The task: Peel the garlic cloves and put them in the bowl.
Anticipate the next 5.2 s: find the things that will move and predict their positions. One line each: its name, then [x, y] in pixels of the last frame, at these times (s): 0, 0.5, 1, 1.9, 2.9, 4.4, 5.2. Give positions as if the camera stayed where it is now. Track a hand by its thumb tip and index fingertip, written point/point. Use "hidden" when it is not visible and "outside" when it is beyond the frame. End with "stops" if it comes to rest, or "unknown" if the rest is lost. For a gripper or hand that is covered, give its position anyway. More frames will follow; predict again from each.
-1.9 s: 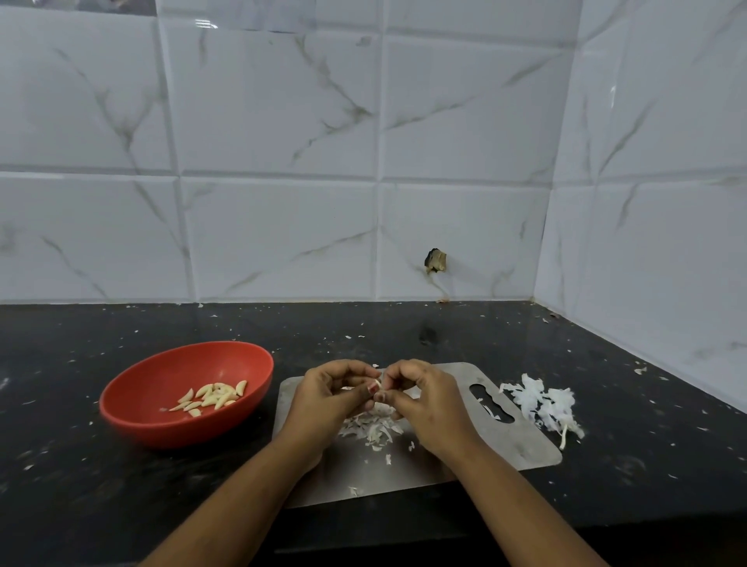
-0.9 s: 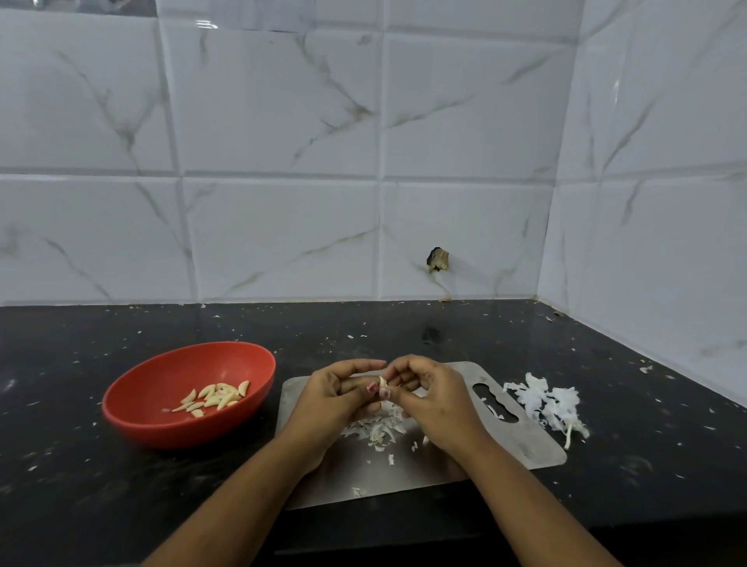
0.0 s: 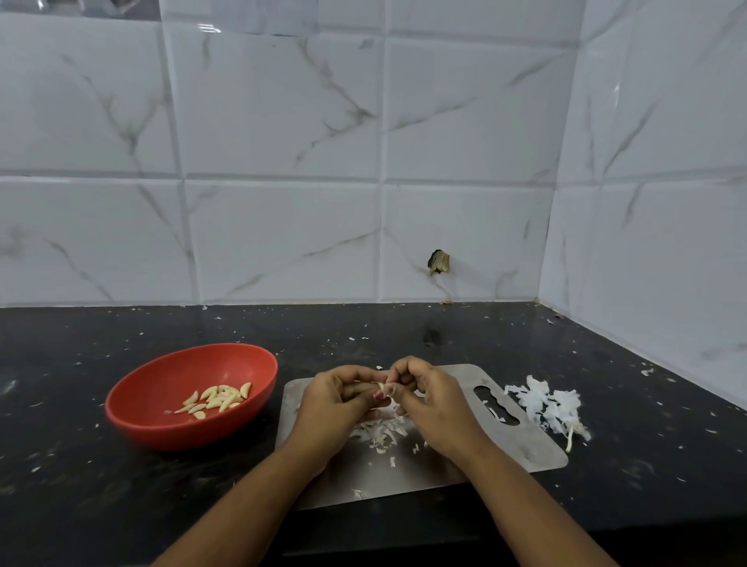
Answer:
left hand: [386, 393]/[388, 380] [373, 383]/[379, 379] [380, 390]/[381, 389] [380, 392]/[383, 387] [249, 352]/[239, 351] [395, 390]/[400, 369] [374, 388]/[379, 386]
right hand: [387, 385]/[386, 387] [378, 389]/[373, 380] [376, 396]/[381, 394] [377, 397]/[389, 399] [390, 389]/[385, 387] [424, 379]/[411, 378] [385, 389]/[371, 392]

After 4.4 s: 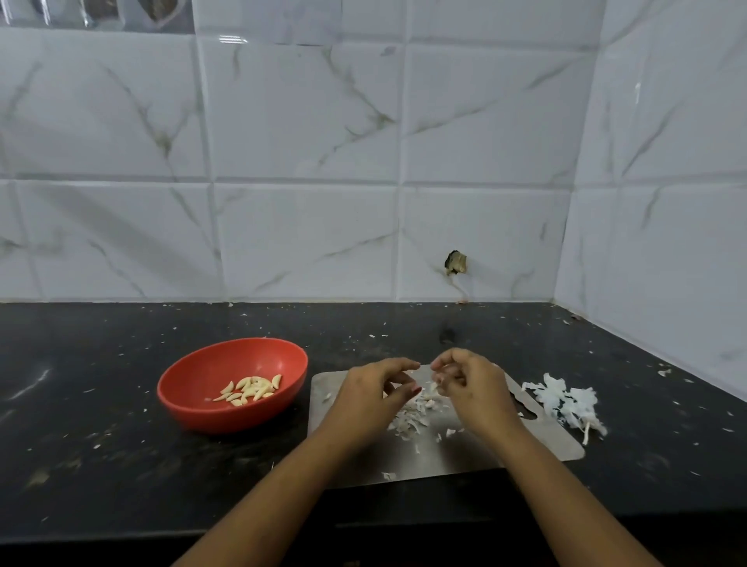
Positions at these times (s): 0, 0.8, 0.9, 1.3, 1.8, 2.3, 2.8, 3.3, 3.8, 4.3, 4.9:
garlic clove: hidden [401, 387] [401, 386] [401, 393] [402, 380] [401, 381] [397, 376] [398, 380] [407, 380] [399, 381] [396, 363]
left hand: [419, 383]/[423, 364] [398, 381]/[402, 379] [398, 375]/[403, 376] [395, 382]/[400, 391] [398, 382]/[405, 382] [391, 374]/[395, 377] [387, 374]/[397, 382] [388, 380]/[396, 383] [390, 387]/[399, 386] [399, 377]/[395, 400] [389, 361]/[383, 380]
right hand: [445, 374]/[433, 372] [408, 383]/[395, 385] [410, 383]/[399, 392] [405, 387]/[417, 409] [411, 389]/[398, 397] [407, 372]/[402, 390] [394, 375]/[398, 388] [391, 376]/[401, 390] [400, 387]/[406, 382] [402, 386]/[401, 384] [398, 363]/[387, 372]

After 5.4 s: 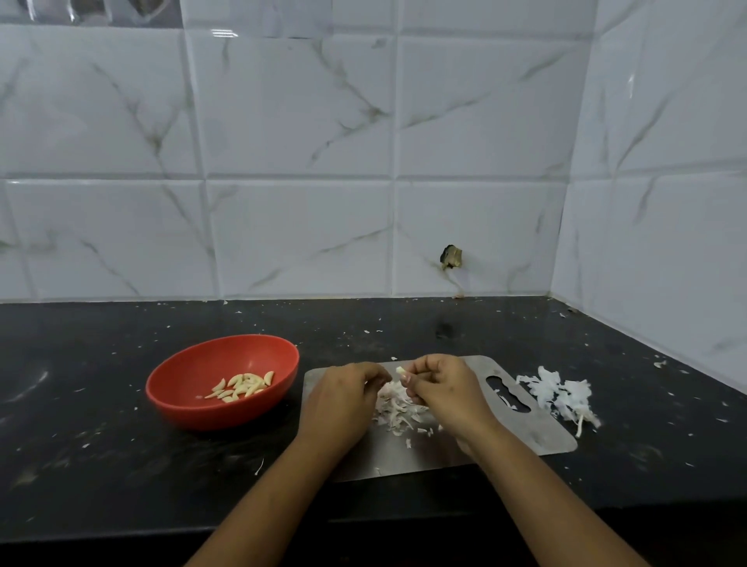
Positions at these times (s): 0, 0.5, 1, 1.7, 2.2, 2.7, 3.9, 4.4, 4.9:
garlic clove: [402, 372] [390, 368] [388, 371] [388, 365] [385, 360] hidden hidden hidden hidden
garlic clove: hidden hidden hidden hidden hidden hidden [388, 387] [383, 377] [387, 369]
left hand: [380, 375]/[392, 370] [384, 367]/[392, 369] [379, 355]/[390, 353] [382, 363]/[395, 364] [384, 354]/[389, 354] [274, 366]/[266, 363] [385, 384]/[391, 382] [381, 373]/[385, 374] [384, 373]/[394, 371]
right hand: [397, 371]/[399, 377] [389, 369]/[384, 371] [391, 369]/[386, 369] [393, 370]/[386, 372] [392, 363]/[383, 369] [406, 375]/[400, 383] [391, 392]/[387, 388] [384, 376]/[381, 375] [390, 366]/[386, 367]

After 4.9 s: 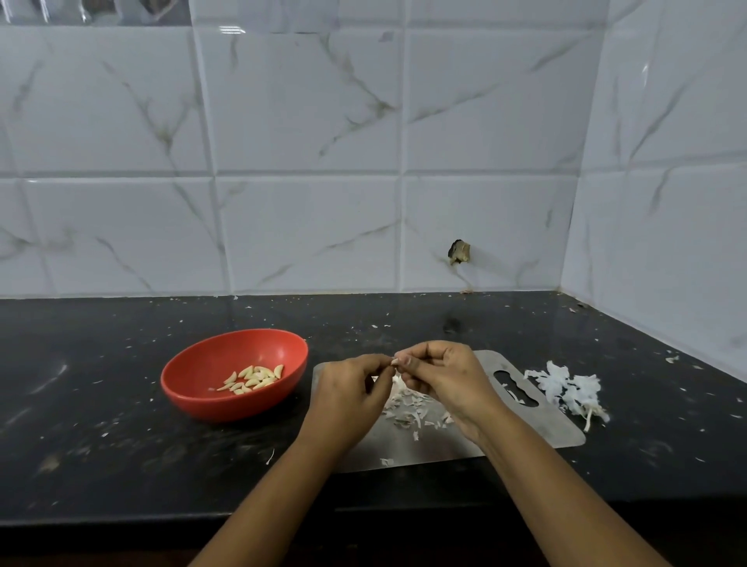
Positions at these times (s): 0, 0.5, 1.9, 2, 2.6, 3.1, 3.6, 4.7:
garlic clove: [394, 362] [391, 368] [383, 366] [383, 369] [387, 376] [386, 377] [387, 375] [398, 365]
left hand: [392, 367]/[402, 365] [386, 361]/[386, 387] [378, 364]/[382, 368] [378, 367]/[381, 373] [371, 382]/[380, 387] [374, 377]/[382, 387] [381, 374]/[389, 369] [397, 366]/[400, 369]
right hand: [398, 360]/[393, 361] [387, 371]/[386, 385] [388, 363]/[378, 375] [387, 363]/[377, 375] [388, 370]/[383, 387] [389, 369]/[384, 388] [390, 376]/[386, 378] [399, 367]/[398, 375]

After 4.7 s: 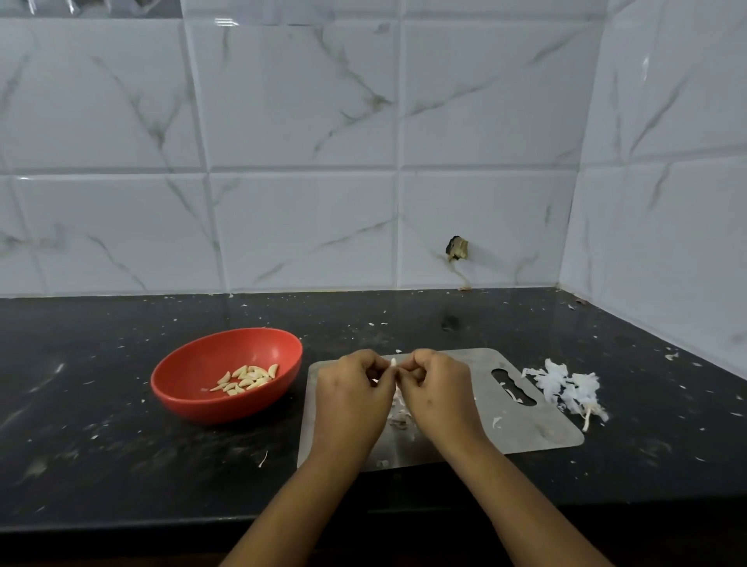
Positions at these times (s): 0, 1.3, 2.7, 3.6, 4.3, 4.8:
left hand: [392, 366]/[395, 369] [382, 368]/[389, 366] [358, 374]/[385, 360] [382, 375]/[392, 368] [392, 368]/[399, 356] [399, 365]/[405, 359]
right hand: [395, 366]/[393, 375] [399, 365]/[396, 375] [389, 382]/[382, 365] [399, 376]/[393, 365] [396, 369]/[389, 367] [398, 363]/[391, 369]

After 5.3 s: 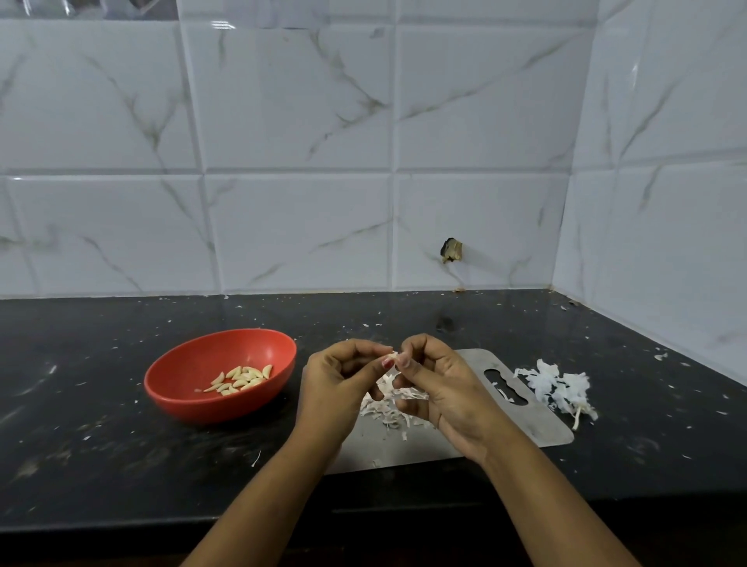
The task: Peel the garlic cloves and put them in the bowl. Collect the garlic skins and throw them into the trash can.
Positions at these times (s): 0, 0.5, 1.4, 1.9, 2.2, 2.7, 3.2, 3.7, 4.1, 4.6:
garlic clove: [393, 358] [386, 363] [369, 353] [250, 354] hidden hidden hidden hidden hidden hidden
pile of white papery garlic skins: [557, 389] [557, 389] [557, 389] [557, 389] [557, 389] [557, 389] [515, 376] [438, 391] [436, 402] [436, 402]
left hand: [389, 359]/[392, 352] [382, 370]/[377, 358] [371, 351]/[369, 352] [249, 355]/[251, 350] [236, 372]/[244, 361] [381, 338]/[378, 321] [398, 366]/[377, 351] [397, 344]/[396, 331] [387, 363]/[369, 350] [399, 339]/[395, 330]
right hand: [394, 358]/[400, 361] [396, 355]/[379, 346] [400, 359]/[396, 365] [409, 373]/[403, 367] [391, 372]/[386, 370] [533, 353]/[547, 347] [498, 372]/[512, 375] [421, 346]/[419, 351] [529, 362]/[534, 371] [442, 332]/[437, 335]

